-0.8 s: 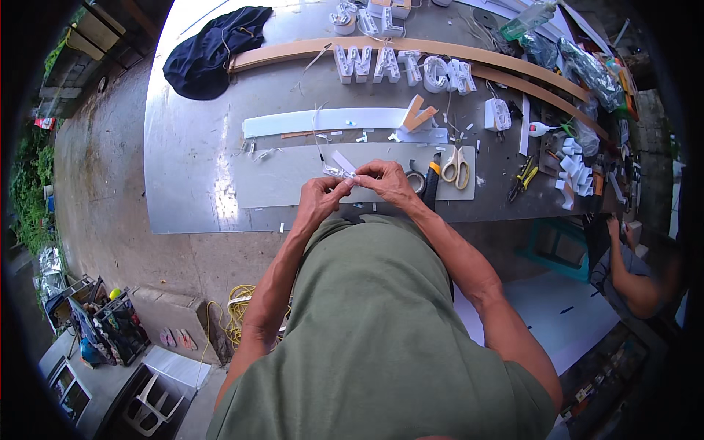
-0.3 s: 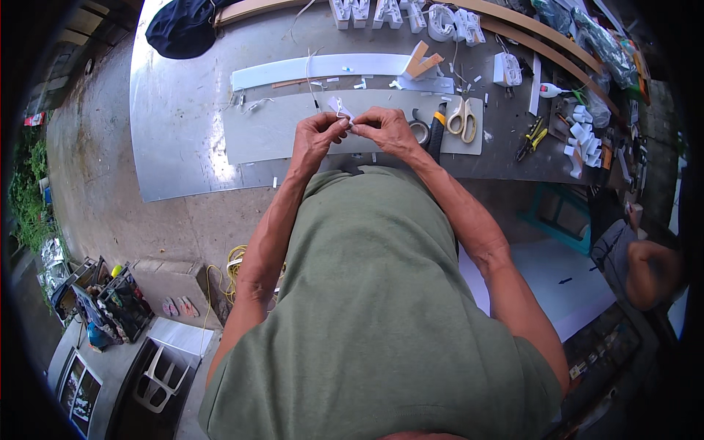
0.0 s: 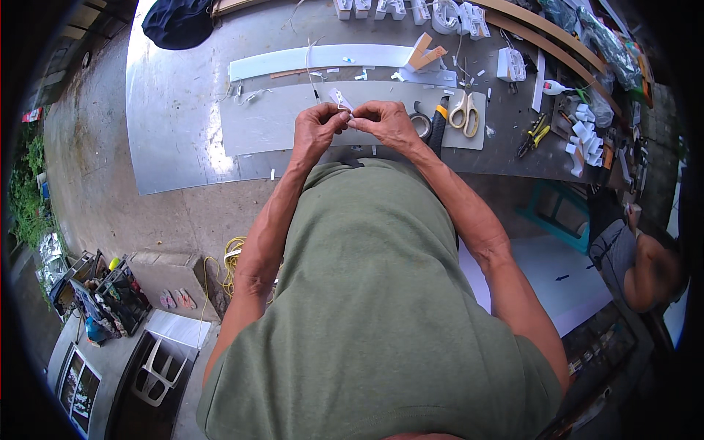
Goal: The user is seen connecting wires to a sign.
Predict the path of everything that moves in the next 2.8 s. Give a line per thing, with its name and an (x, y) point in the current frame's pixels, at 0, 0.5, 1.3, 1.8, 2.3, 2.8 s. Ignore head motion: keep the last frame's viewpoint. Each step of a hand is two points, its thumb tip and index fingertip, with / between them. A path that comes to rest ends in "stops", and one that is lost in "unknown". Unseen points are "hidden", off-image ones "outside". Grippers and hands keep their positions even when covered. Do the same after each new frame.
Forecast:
small white sign letter with wires: (342, 106) (345, 107) (349, 103) (353, 100) (356, 100) (358, 102)
left hand: (348, 113)/(348, 114) (348, 117)/(349, 116) (353, 96)/(344, 95) (345, 97)/(339, 95) (350, 100)/(355, 86) (349, 94)/(355, 93)
right hand: (353, 123)/(354, 116) (358, 123)/(358, 120) (361, 108)/(364, 101) (363, 102)/(365, 99) (365, 97)/(366, 96) (372, 101)/(373, 92)

